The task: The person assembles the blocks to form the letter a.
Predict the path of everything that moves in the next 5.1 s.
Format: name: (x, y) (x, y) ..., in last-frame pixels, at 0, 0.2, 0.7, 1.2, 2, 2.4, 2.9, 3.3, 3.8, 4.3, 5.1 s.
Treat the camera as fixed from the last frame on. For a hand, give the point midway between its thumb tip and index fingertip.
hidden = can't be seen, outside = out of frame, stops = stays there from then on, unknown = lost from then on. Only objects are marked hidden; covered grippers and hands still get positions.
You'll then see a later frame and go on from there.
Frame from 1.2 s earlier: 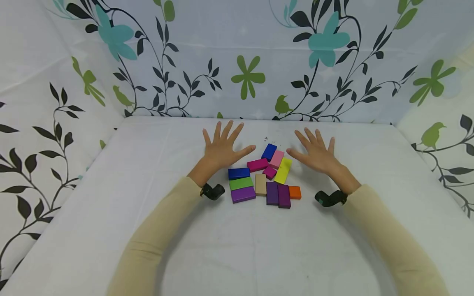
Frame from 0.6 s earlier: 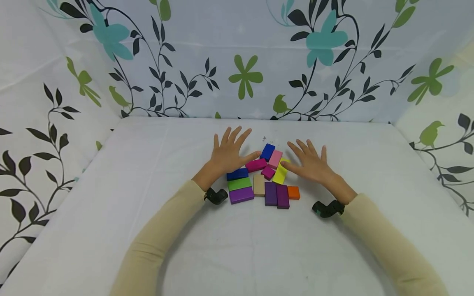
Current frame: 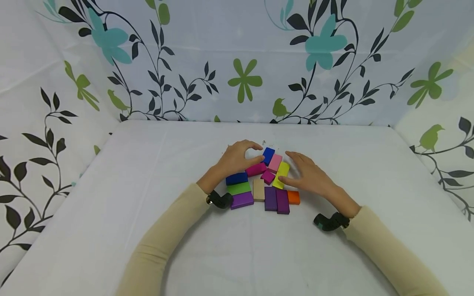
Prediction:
left hand: (259, 154) (260, 156) (263, 164) (266, 166) (270, 166) (268, 163) (269, 163) (268, 162) (265, 160) (264, 158) (262, 156)
right hand: (279, 166) (279, 168) (279, 171) (278, 175) stops

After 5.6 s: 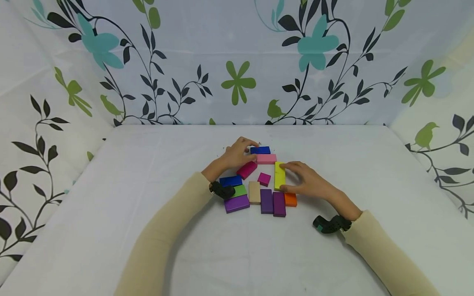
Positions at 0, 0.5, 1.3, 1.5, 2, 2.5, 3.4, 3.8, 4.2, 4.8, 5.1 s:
blue block: (260, 150) (261, 150) (257, 152) (256, 151) (249, 153) (248, 154) (243, 158) (243, 160) (244, 163) stops
left hand: (254, 151) (252, 151) (248, 153) (248, 153) (241, 154) (240, 156) (235, 159) (234, 160) (235, 163) (237, 166) (238, 166)

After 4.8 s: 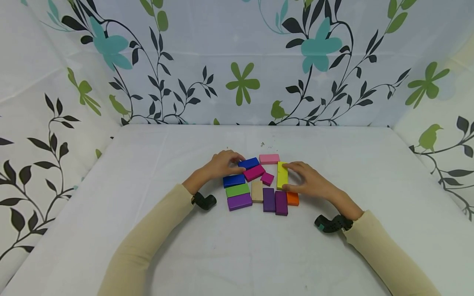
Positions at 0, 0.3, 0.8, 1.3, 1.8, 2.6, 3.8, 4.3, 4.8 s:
left hand: (241, 165) (242, 165) (243, 164) (243, 163) (243, 161) (252, 165) (263, 177) stops

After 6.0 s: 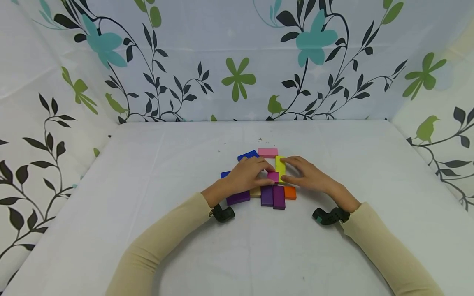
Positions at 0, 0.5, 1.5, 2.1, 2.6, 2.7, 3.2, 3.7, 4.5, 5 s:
small magenta square block: (273, 177) (275, 178) (279, 187) stops
left hand: (270, 177) (272, 179) (275, 187) (274, 187) (275, 187) (275, 187) (273, 184) (267, 190) (264, 195) (264, 196)

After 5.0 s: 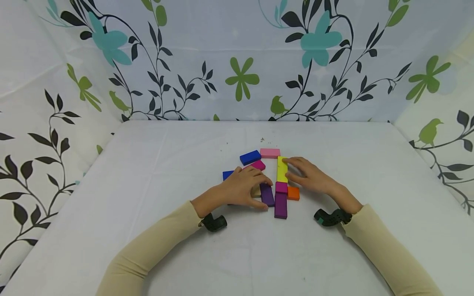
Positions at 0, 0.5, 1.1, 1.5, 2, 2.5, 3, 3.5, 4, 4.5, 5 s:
tan wooden block: (256, 191) (251, 192) (247, 190) (246, 190) hidden hidden hidden hidden hidden (245, 190) (245, 190)
left hand: (266, 196) (262, 198) (254, 197) (254, 196) (255, 190) (257, 188) (258, 187) (256, 187) (253, 178) (247, 171) (247, 170)

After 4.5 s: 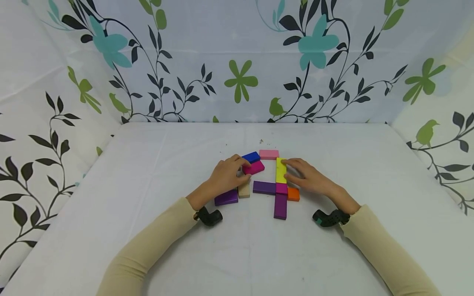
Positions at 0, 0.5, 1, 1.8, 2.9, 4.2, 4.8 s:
long magenta block: (254, 168) (254, 168) (254, 169) (253, 169) (250, 175) (255, 180) (249, 181)
left hand: (246, 172) (246, 171) (246, 172) (245, 172) (243, 177) (248, 182) (242, 184)

